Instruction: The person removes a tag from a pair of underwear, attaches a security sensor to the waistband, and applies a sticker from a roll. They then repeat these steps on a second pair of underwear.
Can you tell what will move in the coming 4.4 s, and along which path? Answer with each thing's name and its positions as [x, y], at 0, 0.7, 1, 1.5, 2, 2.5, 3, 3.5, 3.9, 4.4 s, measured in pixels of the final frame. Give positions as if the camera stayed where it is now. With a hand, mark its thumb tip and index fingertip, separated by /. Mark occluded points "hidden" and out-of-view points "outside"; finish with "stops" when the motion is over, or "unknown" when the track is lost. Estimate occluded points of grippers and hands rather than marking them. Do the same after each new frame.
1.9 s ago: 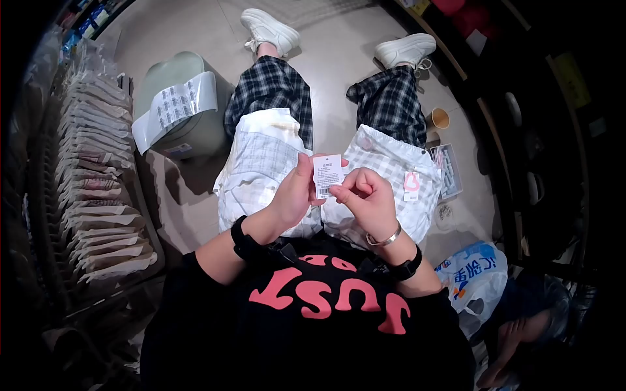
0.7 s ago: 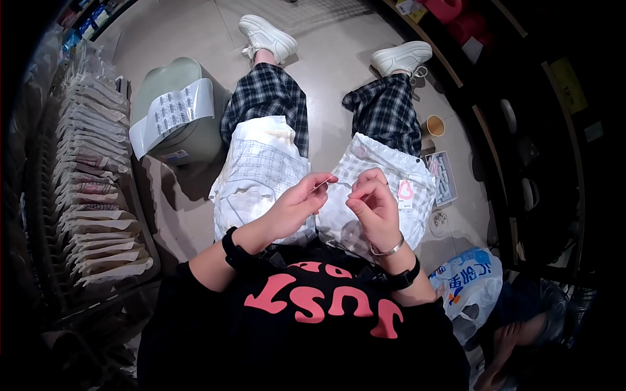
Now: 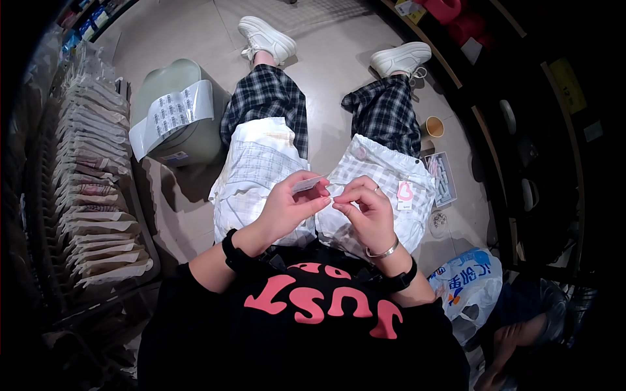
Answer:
white hang tag with pink heart: [307, 184] [308, 187] [313, 186] [311, 185] [311, 190] [314, 188] [313, 185] [325, 181] [329, 186] [332, 193]
left hand: [326, 202]/[325, 186] [324, 201]/[323, 190] [327, 202]/[327, 191] [325, 205]/[325, 195] [324, 204]/[323, 193] [325, 202]/[327, 194] [326, 196]/[326, 189] [327, 194]/[323, 166] [329, 201]/[325, 170] [329, 206]/[330, 181]
right hand: [334, 207]/[337, 201] [338, 202]/[341, 199] [339, 201]/[340, 200] [337, 203]/[341, 203] [337, 204]/[338, 201] [336, 201]/[337, 199] [339, 196]/[342, 197] [345, 192]/[343, 192] [349, 186]/[347, 189] [353, 180]/[352, 181]

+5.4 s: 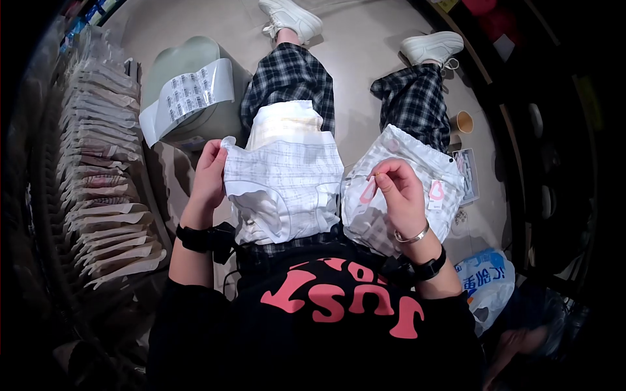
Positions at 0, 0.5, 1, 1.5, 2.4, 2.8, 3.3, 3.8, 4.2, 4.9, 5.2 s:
white hang tag with pink heart: [369, 191] [341, 190] [342, 186] [319, 156] [312, 156] [312, 157] [322, 167] [320, 169] stops
pale blue plaid underwear: [284, 184] [286, 186] [289, 181] [288, 179] [291, 181] [291, 183] [300, 189] stops
left hand: [224, 147]/[230, 146] [269, 144]/[265, 129] [283, 136]/[277, 128] [292, 139]/[284, 137] [298, 138]/[286, 133] [302, 142]/[289, 138] [313, 155]/[319, 146] [309, 150]/[318, 143] [312, 151]/[320, 141] [316, 153]/[324, 142] [321, 152]/[332, 149]
right hand: [376, 176]/[376, 173] [348, 170]/[347, 169] [347, 168]/[345, 167] [306, 150]/[310, 151] [309, 142]/[314, 141] [310, 140]/[314, 139] [315, 144]/[315, 146] [318, 145]/[321, 141] [322, 144]/[324, 141] [322, 147]/[324, 143] [321, 150]/[324, 146]

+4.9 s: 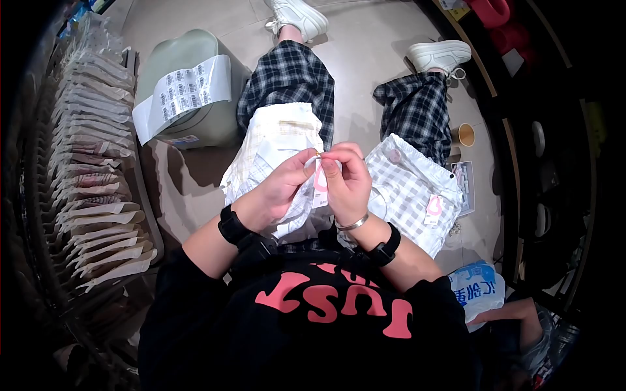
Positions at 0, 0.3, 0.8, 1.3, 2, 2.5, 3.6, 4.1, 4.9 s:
left hand: [314, 165]/[323, 153] [319, 165]/[331, 162] [325, 166]/[335, 163] [320, 168]/[323, 169] [319, 163]/[326, 169] [319, 161]/[329, 168] [317, 160]/[322, 166] [322, 162]/[328, 167] [330, 181]/[327, 159]
right hand: [321, 161]/[324, 156] [320, 165]/[324, 160] [319, 167]/[324, 162] [319, 170]/[327, 163] [322, 171]/[329, 165] [323, 168]/[327, 162] [328, 168]/[337, 153] [324, 172]/[326, 164] [333, 169]/[331, 169]

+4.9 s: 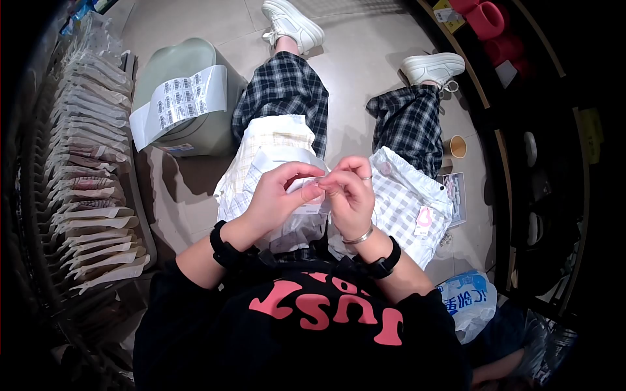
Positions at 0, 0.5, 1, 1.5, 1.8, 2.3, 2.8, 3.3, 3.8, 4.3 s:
white hang tag with pink heart: [312, 200] [319, 207] [321, 208] [323, 209] [322, 206] [317, 209] [322, 227] [325, 226] [328, 235] [326, 239]
pale blue plaid underwear: [298, 220] [308, 192] [312, 197] [313, 197] [309, 200] [311, 230] [305, 246] [305, 242] [296, 244] [294, 247]
left hand: [321, 194]/[318, 172] [319, 211]/[319, 195] [323, 222]/[326, 195] [324, 222]/[330, 182] [321, 224]/[335, 184] [312, 222]/[325, 196] [321, 224]/[321, 206] [321, 219]/[322, 210] [325, 226]/[328, 217] [322, 229]/[321, 222]
right hand: [324, 182]/[322, 181] [338, 211]/[334, 205] [343, 216]/[338, 217] [349, 199]/[346, 200] [344, 193]/[346, 190] [342, 192]/[341, 192] [335, 218]/[336, 214] [346, 203]/[346, 197] [336, 221]/[335, 214] [330, 224]/[331, 215]

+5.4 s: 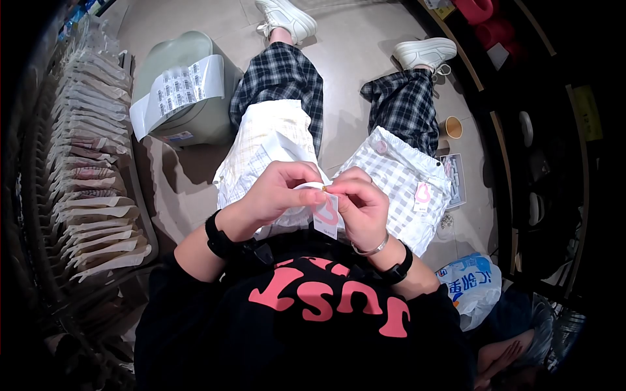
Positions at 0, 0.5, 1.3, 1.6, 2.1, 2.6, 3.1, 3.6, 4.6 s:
white hang tag with pink heart: [327, 215] [328, 214] [325, 211] [324, 213] [326, 202] [324, 208] [327, 205] [341, 184] [340, 184]
pale blue plaid underwear: [291, 215] [293, 215] [289, 216] [289, 216] [289, 216] [290, 217] [292, 215] [301, 211] [305, 203]
left hand: [321, 197]/[323, 193] [321, 198]/[323, 194] [322, 196]/[326, 193] [324, 198]/[328, 196] [320, 191]/[321, 187] [322, 196]/[322, 193] [320, 188]/[326, 188] [323, 185]/[329, 181] [313, 176]/[322, 170]
right hand: [329, 198]/[327, 189] [329, 196]/[331, 191] [332, 192]/[329, 190] [334, 188]/[331, 184] [333, 191]/[329, 181] [334, 197]/[327, 186] [331, 196]/[326, 179] [335, 185]/[337, 175] [340, 186]/[339, 181]

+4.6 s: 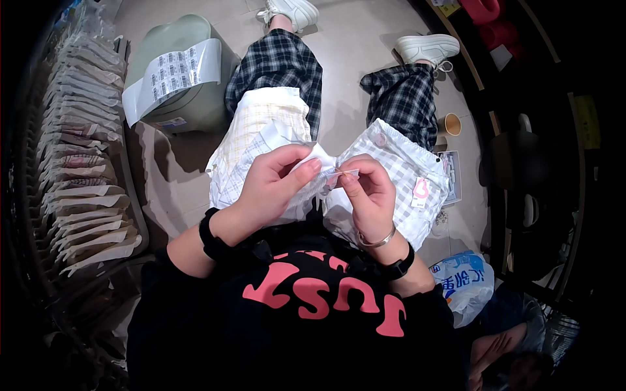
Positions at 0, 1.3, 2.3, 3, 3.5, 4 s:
white hang tag with pink heart: [342, 175] [377, 186] hidden hidden hidden hidden
pale blue plaid underwear: [305, 195] [334, 220] [315, 162] [303, 156] [288, 157] [286, 159]
left hand: [315, 166]/[324, 160] [325, 166]/[324, 145] [341, 187]/[347, 174] [337, 180]/[354, 169] [337, 178]/[352, 165] [339, 182]/[354, 170]
right hand: [342, 177]/[341, 172] [362, 188]/[367, 185] [357, 177]/[354, 174] stops

